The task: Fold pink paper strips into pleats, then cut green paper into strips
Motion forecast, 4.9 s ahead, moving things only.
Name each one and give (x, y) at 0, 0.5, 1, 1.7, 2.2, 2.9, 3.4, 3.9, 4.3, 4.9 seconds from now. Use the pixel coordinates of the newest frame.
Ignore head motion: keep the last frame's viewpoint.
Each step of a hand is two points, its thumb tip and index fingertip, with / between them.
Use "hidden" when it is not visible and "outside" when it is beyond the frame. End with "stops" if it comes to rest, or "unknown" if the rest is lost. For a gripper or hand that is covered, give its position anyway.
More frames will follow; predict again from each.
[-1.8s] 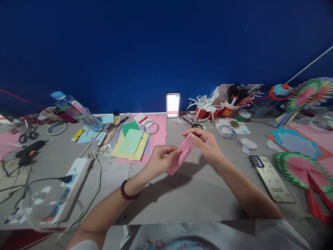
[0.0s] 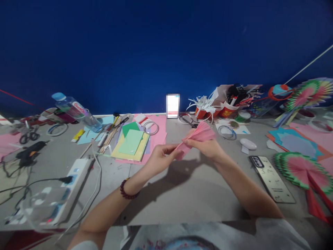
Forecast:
pink pleated paper with green edges: (191, 140) (193, 138) (193, 140) (197, 135) (192, 139) (187, 152) (184, 159) (191, 146) (189, 138) (179, 136)
left hand: (185, 150)/(186, 147) (183, 150)/(186, 152) (181, 148)/(183, 155) (179, 148)/(183, 147) (178, 147)/(181, 151) (175, 149)/(180, 151) (179, 151)/(179, 152) (180, 152)/(184, 153) (178, 145)/(176, 139) (174, 142)/(174, 147)
right hand: (183, 140)/(184, 141) (184, 139)/(186, 141) (186, 137)/(187, 139) (187, 135)/(188, 137) (184, 141)/(183, 140) (184, 154)/(176, 152) (179, 163)/(172, 162) (195, 135)/(190, 136) (186, 146)/(180, 142) (175, 156)/(173, 144)

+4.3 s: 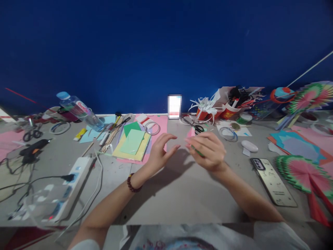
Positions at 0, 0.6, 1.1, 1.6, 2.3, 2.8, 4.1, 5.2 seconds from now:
pink pleated paper with green edges: (191, 139) (181, 137) (184, 143) (184, 144) (180, 150) (181, 151) (177, 163) (182, 155)
left hand: (180, 146)/(178, 140) (176, 142)/(176, 148) (179, 146)/(179, 154) (178, 148)/(181, 152) (180, 148)/(178, 148) (174, 151)/(179, 152) (176, 154)/(180, 149) (180, 154)/(183, 148)
right hand: (188, 147)/(182, 143) (177, 156)/(175, 145) (192, 130)/(190, 127) (192, 130)/(191, 128) (181, 148)/(182, 147) (180, 154)/(180, 148) (183, 151)/(182, 148) (184, 151)/(183, 150)

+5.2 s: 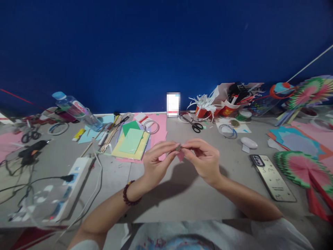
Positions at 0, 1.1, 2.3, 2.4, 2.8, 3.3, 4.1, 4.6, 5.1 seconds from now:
pink pleated paper with green edges: (180, 153) (181, 157) (175, 157) (176, 158) (181, 159) (180, 160) (180, 158) (184, 151) (187, 145)
left hand: (178, 152)/(181, 147) (177, 152)/(180, 146) (175, 147)/(179, 147) (176, 146)/(179, 145) (180, 148)/(181, 147) (184, 150)/(184, 150) (180, 147)/(184, 154) (189, 156)/(187, 149) (188, 157)/(183, 138)
right hand: (182, 149)/(181, 149) (183, 149)/(181, 149) (178, 147)/(180, 144) (180, 145)/(181, 145) (181, 140)/(180, 135) (180, 139)/(179, 138) (181, 136)/(181, 136) (189, 131)/(188, 130) (195, 124)/(195, 124)

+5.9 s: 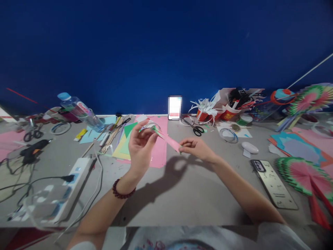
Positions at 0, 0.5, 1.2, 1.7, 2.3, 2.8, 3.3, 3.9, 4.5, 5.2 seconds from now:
pink pleated paper with green edges: (168, 140) (172, 152) (175, 160) (175, 156) (182, 161) (182, 161) (183, 160) (180, 162) (178, 155) (180, 154)
left hand: (158, 135)/(149, 123) (170, 145)/(172, 143) (174, 154)/(182, 152) (173, 151)/(179, 148) (181, 159)/(190, 155) (179, 157)/(188, 151) (180, 156)/(188, 151) (179, 154)/(182, 150) (171, 141)/(166, 138) (177, 148)/(174, 142)
right hand: (179, 150)/(178, 147) (173, 162)/(173, 161) (172, 165)/(169, 164) (174, 160)/(168, 158) (183, 165)/(186, 159) (184, 158)/(185, 154) (185, 157)/(186, 154) (183, 151)/(183, 149) (175, 152)/(174, 147) (178, 149)/(178, 151)

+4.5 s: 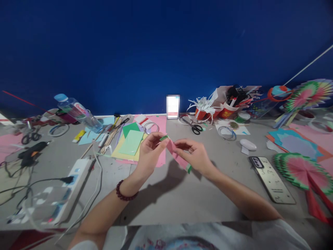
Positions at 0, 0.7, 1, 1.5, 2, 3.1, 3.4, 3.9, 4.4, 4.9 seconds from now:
pink pleated paper with green edges: (176, 153) (178, 152) (176, 152) (171, 146) (172, 145) (176, 140) (177, 139) (179, 145) (179, 152) (178, 152)
left hand: (169, 139)/(164, 137) (175, 146)/(172, 141) (171, 146)/(169, 144) (163, 139)/(160, 137) (163, 142)/(163, 142) (171, 150)/(170, 146) (170, 151)/(172, 140) (173, 150)/(171, 149) (171, 152)/(170, 154) (169, 152)/(164, 155)
right hand: (174, 150)/(172, 146) (176, 147)/(176, 149) (175, 152)/(174, 150) (177, 149)/(173, 146) (179, 146)/(174, 146) (185, 142)/(186, 142) (188, 137)/(187, 139) (187, 142)/(189, 144) (189, 149)/(190, 152) (187, 149)/(188, 152)

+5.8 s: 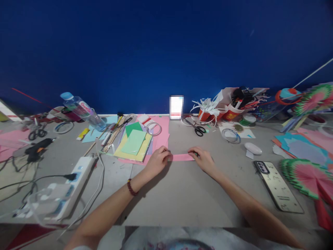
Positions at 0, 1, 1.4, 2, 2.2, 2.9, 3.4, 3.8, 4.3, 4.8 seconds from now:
pink pleated paper with green edges: (182, 158) (181, 158) (183, 157) (183, 157) (183, 154) (184, 155) (179, 163) (181, 159) (180, 140) (185, 154)
left hand: (167, 156)/(172, 158) (178, 173)/(179, 159) (178, 169)/(178, 159) (174, 158)/(176, 157) (175, 154)/(173, 154) (188, 156)/(187, 155) (195, 163)/(193, 163) (192, 161)/(192, 161) (161, 145)/(168, 142) (183, 153)/(186, 153)
right hand: (191, 152)/(188, 154) (188, 166)/(183, 157) (195, 162)/(188, 156) (194, 155)/(192, 154) (194, 154)/(193, 154) (180, 149)/(180, 151) (177, 149)/(178, 149) (181, 145)/(179, 145) (195, 140)/(197, 139) (189, 155)/(188, 144)

